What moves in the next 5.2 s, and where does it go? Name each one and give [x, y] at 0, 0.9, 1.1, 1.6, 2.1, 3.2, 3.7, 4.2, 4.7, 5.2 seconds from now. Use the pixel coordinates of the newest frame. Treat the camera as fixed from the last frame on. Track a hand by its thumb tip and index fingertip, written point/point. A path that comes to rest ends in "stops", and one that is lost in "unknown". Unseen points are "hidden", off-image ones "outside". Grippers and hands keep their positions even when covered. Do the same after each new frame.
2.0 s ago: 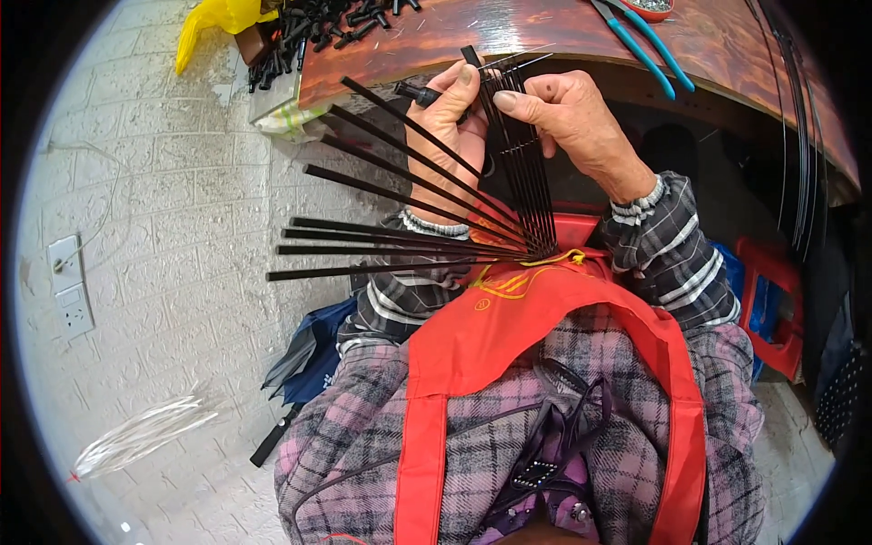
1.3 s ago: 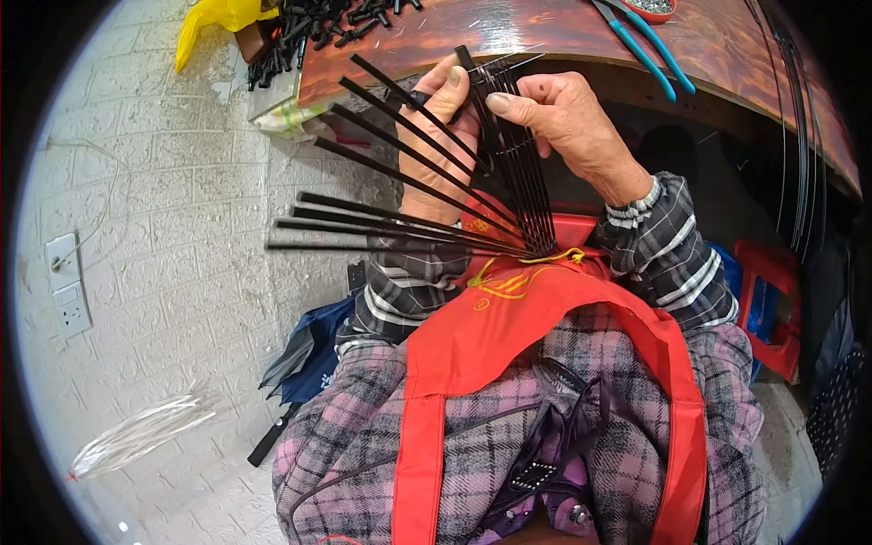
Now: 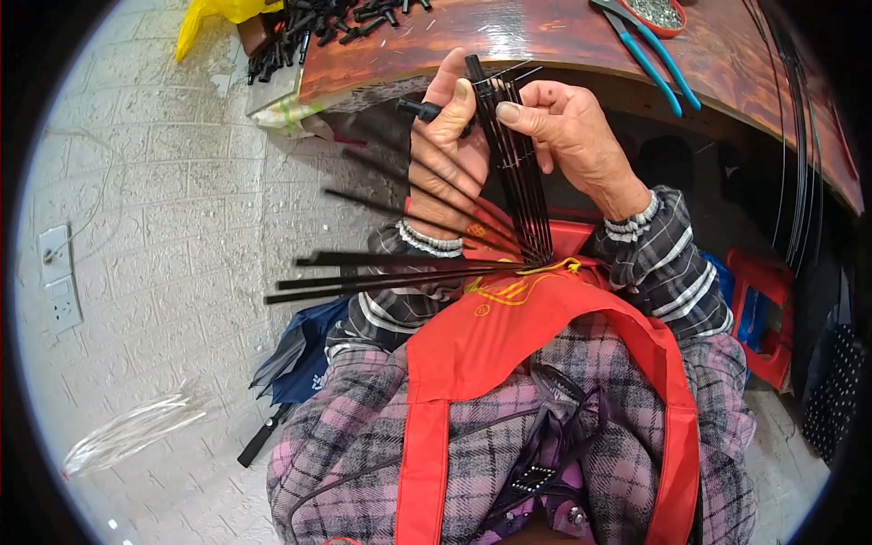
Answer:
black plastic umbrella top cap: [424, 110] [414, 66] [412, 58] [475, 30] [482, 39] [481, 35] [493, 38] [494, 42] [489, 48] [486, 50]
left hand: [465, 99]/[469, 64] [451, 92]/[465, 77] [410, 57]/[433, 49] [479, 30]/[496, 24] [492, 41]/[508, 29] [459, 15]/outside [478, 23]/outside [515, 101]/[510, 29] [512, 100]/[513, 39] [511, 104]/[507, 35]
right hand: [515, 120]/[518, 127] [517, 115]/[497, 86] [514, 119]/[493, 101] [520, 121]/[502, 111] [529, 113]/[516, 109] [528, 112]/[517, 112] [534, 112]/[517, 108] [535, 113]/[517, 106] [529, 112]/[509, 107] [527, 114]/[506, 101]

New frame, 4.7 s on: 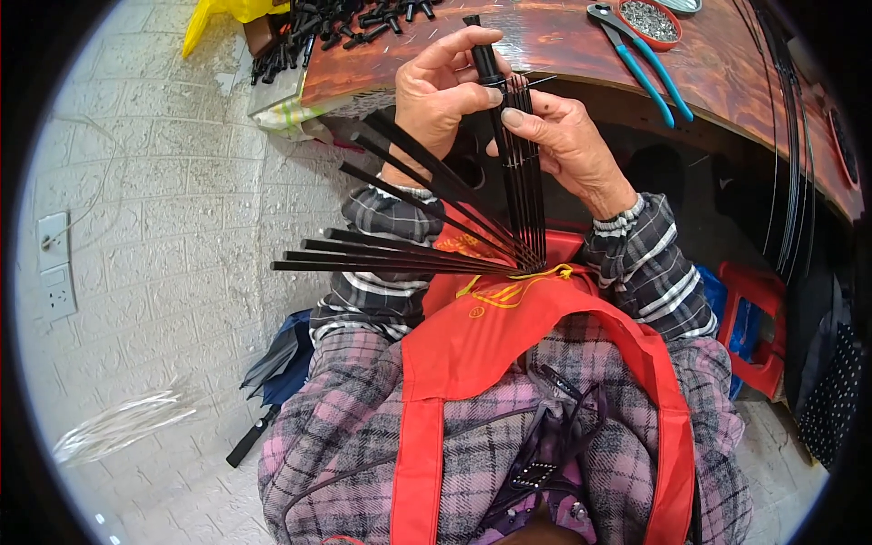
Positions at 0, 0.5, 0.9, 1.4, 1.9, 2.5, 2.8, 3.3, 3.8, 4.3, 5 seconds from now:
black umbrella rib frame: [519, 166] [518, 167] [526, 169] [526, 167] [530, 160] [532, 146] [514, 151] [506, 149] [501, 150] [493, 147] [492, 151]
black plastic umbrella top cap: [484, 56] [480, 58] [490, 55] [491, 53] [496, 48] [501, 35] [472, 42] [451, 41] [443, 41] [434, 37] [435, 48]
left hand: [506, 108]/[507, 47] [504, 111]/[501, 43] [506, 115]/[507, 38] [498, 109]/[512, 37] [518, 102]/[508, 30] [521, 102]/[503, 83] [508, 84]/[502, 76] [472, 82]/[469, 68] [463, 81]/[468, 67] [454, 77]/[461, 66] [451, 90]/[456, 74]
right hand: [522, 119]/[503, 115] [519, 121]/[500, 108] [531, 126]/[510, 104] [530, 126]/[509, 108] [537, 115]/[515, 103] [535, 116]/[517, 93] [510, 114]/[502, 82] [499, 113]/[519, 135] [492, 117]/[521, 138] [484, 115]/[520, 136] [490, 110]/[507, 138]

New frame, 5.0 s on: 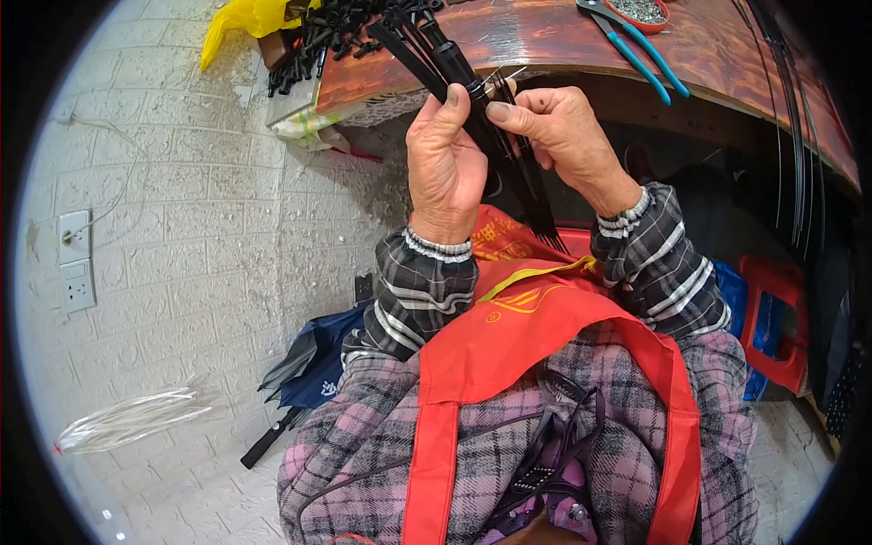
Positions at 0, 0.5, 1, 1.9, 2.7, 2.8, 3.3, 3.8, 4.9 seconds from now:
black umbrella rib frame: [508, 157] [506, 158] [501, 157] [499, 152] [498, 140] [498, 143] [481, 146] [480, 145] [492, 154]
black plastic umbrella top cap: [448, 56] [442, 57] [436, 52] [441, 45] [435, 35] [435, 36] [417, 46] [423, 44] [446, 56]
left hand: [466, 96]/[471, 81] [479, 86]/[477, 82] [457, 77]/[465, 75] [473, 74]/[468, 68] [458, 66]/[469, 60] [459, 67]/[471, 61] [425, 68]/[457, 63] [419, 70]/[459, 64] [437, 83]/[497, 82]
right hand: [504, 116]/[523, 144] [493, 115]/[507, 138] [491, 113]/[508, 139] [487, 104]/[502, 129] [494, 101]/[514, 122] [493, 103]/[513, 123] [473, 114]/[492, 125] [472, 108]/[499, 128] [495, 128]/[488, 111]

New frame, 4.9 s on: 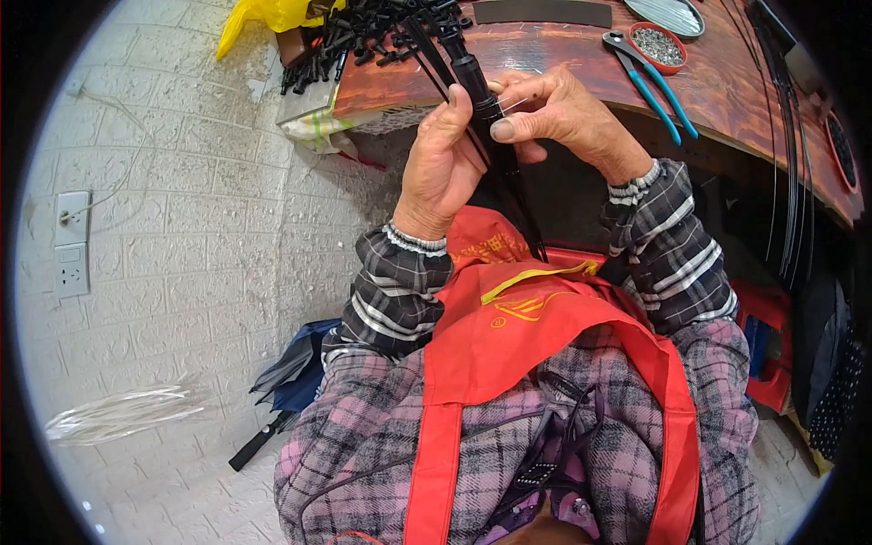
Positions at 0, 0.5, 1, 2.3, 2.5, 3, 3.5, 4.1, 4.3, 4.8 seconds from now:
black umbrella rib frame: [503, 163] [500, 169] [504, 163] [497, 161] [494, 160] [492, 159] [502, 160] [520, 179] [526, 184] [538, 194]
black plastic umbrella top cap: [467, 72] [463, 83] [467, 73] [459, 82] [455, 83] [453, 78] [467, 80] [500, 99] [505, 103] [527, 111]
blue-handled pliers: [647, 82] [647, 82] [647, 82] [647, 82] [640, 63] [586, 146] [563, 132] [593, 145] [604, 182] [619, 192]
left hand: [458, 96]/[511, 98] [448, 118]/[510, 110] [458, 104]/[510, 90] [457, 112]/[512, 101] [451, 112]/[511, 103] [425, 104]/[516, 95] [438, 104]/[532, 107] [533, 144]/[530, 102] [561, 158]/[565, 138] [577, 173]/[574, 148]
right hand: [508, 140]/[500, 125] [502, 157]/[510, 149] [516, 132]/[523, 113] [591, 135]/[610, 104] [648, 126]/[668, 92] [619, 176]/[601, 148] [604, 156]/[588, 102] [631, 212]/[627, 188] [638, 261]/[627, 233] [649, 264]/[643, 250]

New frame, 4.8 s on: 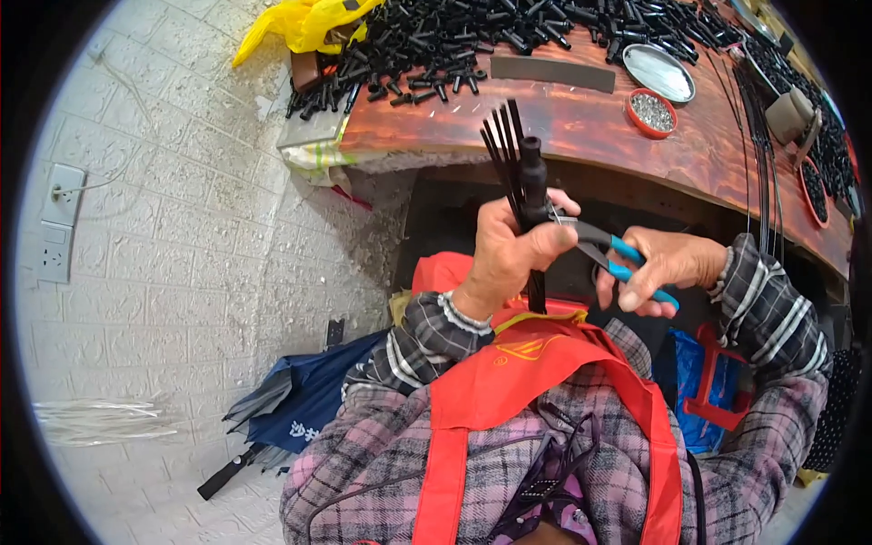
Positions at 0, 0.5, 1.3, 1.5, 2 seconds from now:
black umbrella rib frame: [535, 252] [533, 237] [535, 237] [526, 232] [530, 224]
black plastic umbrella top cap: [533, 173] [525, 155] [521, 155] [511, 151] [515, 147]
blue-handled pliers: [612, 255] [616, 245] [607, 230] [601, 219] [605, 209]
left hand: [575, 235]/[571, 211] [581, 229]/[576, 196] [550, 206]/[575, 196] [475, 162]/[578, 195] [475, 157]/[572, 195]
right hand: [632, 318]/[625, 305] [632, 314]/[625, 293] [637, 283]/[638, 254] [639, 268]/[633, 244] [639, 233]/[633, 200]

